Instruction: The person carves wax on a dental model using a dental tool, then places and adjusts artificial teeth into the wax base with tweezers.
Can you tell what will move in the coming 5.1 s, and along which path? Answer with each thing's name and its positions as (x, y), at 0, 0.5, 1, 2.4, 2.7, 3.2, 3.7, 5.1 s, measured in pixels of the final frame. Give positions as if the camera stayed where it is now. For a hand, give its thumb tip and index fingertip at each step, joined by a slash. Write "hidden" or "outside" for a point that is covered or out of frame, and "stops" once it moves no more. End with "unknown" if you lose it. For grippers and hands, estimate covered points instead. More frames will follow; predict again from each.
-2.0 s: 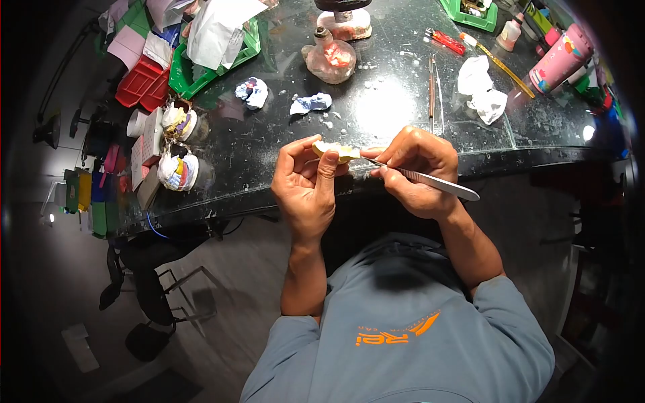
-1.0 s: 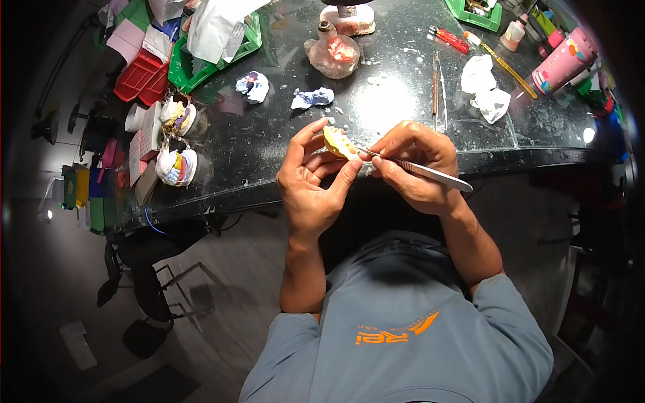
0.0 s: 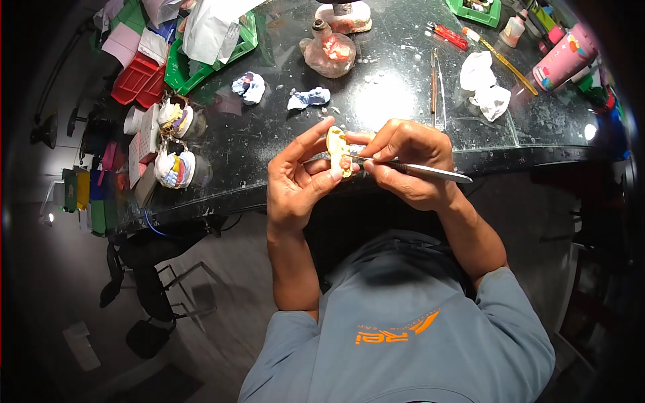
yellow dental model with pink wax: (339, 152) (339, 155) (340, 157) (341, 160) (342, 163) (340, 166) (338, 168) (335, 162)
left hand: (338, 174)/(328, 119) (345, 180)/(329, 121) (347, 180)/(329, 122) (353, 187)/(333, 127) (359, 193)/(338, 129) (356, 195)/(338, 130) (355, 196)/(338, 131) (356, 188)/(328, 128)
right hand: (372, 165)/(379, 163) (371, 169)/(378, 168) (372, 176)/(382, 173) (380, 176)/(387, 173) (381, 168)/(390, 172) (377, 177)/(384, 178) (378, 186)/(385, 185) (381, 174)/(388, 174)

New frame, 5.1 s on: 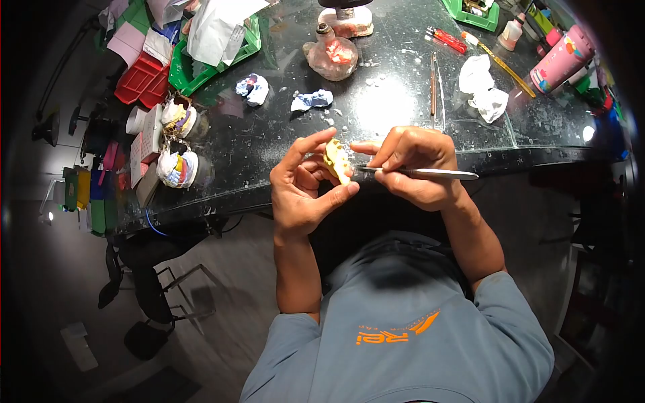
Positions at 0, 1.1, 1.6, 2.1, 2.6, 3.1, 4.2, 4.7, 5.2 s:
yellow dental model with pink wax: (338, 161) (339, 164) (341, 159) (350, 163) (350, 164) (351, 164) (349, 161) (354, 162) (359, 172)
left hand: (358, 187)/(331, 128) (361, 171)/(316, 149) (359, 166)/(321, 156) (361, 167)/(335, 166) (360, 168)/(339, 170) (360, 167)/(339, 169) (364, 166)/(334, 163) (353, 171)/(339, 168) (367, 199)/(348, 181)
right hand: (383, 173)/(390, 173) (378, 161)/(386, 158) (377, 160)/(381, 156) (370, 164)/(383, 163) (366, 167)/(382, 165) (367, 167)/(383, 165) (374, 156)/(383, 153) (372, 153)/(380, 149) (372, 160)/(380, 154)

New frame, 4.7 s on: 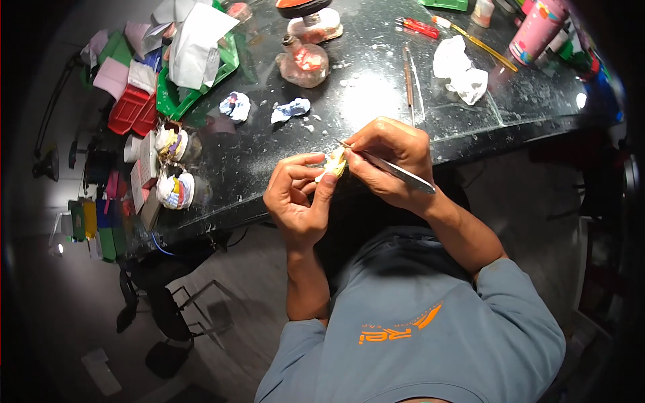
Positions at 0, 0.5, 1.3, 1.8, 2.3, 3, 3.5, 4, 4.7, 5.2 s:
steel wax carving scalpel: (388, 166) (388, 172) (387, 179) (387, 183) (390, 184) (377, 194) stops
left hand: (333, 174)/(320, 173) (351, 200)/(330, 184) (357, 188)/(328, 139) (356, 188)/(330, 141) (355, 183)/(327, 141) (347, 168)/(316, 149) stops
right hand: (349, 154)/(356, 149) (350, 160)/(356, 154) (349, 173)/(362, 169) (349, 178)/(360, 175) (349, 175)/(360, 172) (340, 179)/(351, 179) stops

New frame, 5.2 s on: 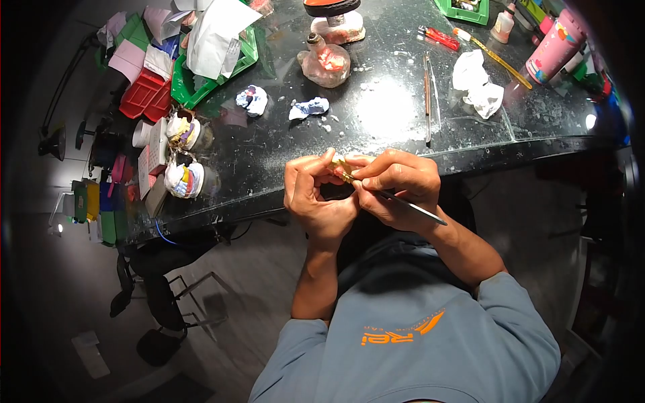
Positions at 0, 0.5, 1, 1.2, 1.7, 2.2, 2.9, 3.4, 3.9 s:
yellow dental model with pink wax: (342, 168) (347, 169) (347, 168) (347, 168) (346, 169) (346, 167) (352, 171) (356, 167) (360, 167)
steel wax carving scalpel: (396, 198) (401, 186) (401, 183) (402, 184) (401, 183) (400, 175) (405, 168) (418, 163) (427, 176)
left hand: (360, 174)/(334, 150) (362, 172)/(337, 142) (360, 172)/(339, 140) (360, 173)/(340, 140) (362, 175)/(336, 139) (360, 182)/(330, 143) (358, 182)/(346, 144) (359, 181)/(352, 159) (356, 180)/(355, 157)
right hand: (357, 184)/(368, 184) (362, 175)/(372, 174) (360, 172)/(370, 171) (361, 173)/(371, 171) (361, 171)/(369, 170) (364, 160)/(367, 161) (368, 161)/(367, 156) (380, 160)/(380, 149) (388, 171)/(399, 169)

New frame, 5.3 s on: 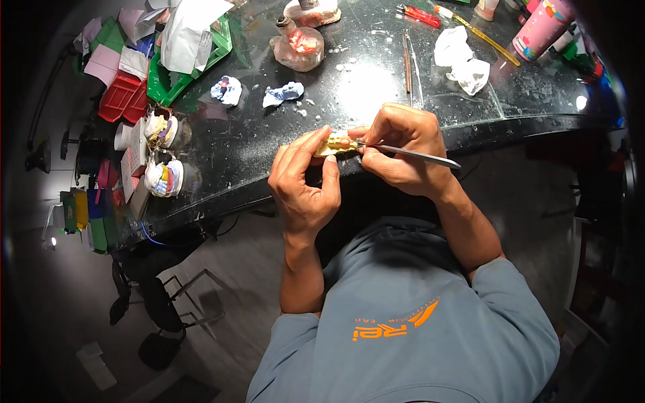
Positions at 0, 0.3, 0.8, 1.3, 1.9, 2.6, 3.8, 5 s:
yellow dental model with pink wax: (337, 144) (337, 145) (337, 145) (336, 146) (337, 148) (342, 143) (346, 134) (342, 145)
steel wax carving scalpel: (407, 152) (408, 151) (409, 149) (400, 139) (400, 143) (406, 140) (413, 136) (413, 151)
left hand: (329, 158)/(327, 129) (329, 159)/(327, 130) (330, 159)/(324, 131) (327, 159)/(322, 133) (331, 162)/(324, 138) (344, 160)/(328, 158) (361, 158)/(338, 103) (356, 173)/(341, 114)
right hand: (365, 148)/(377, 144) (367, 146)/(377, 145) (365, 142)/(375, 139) (360, 135)/(358, 127) (361, 129)/(361, 125) (364, 129)/(366, 127) (366, 129)/(371, 119) (374, 140)/(386, 143)

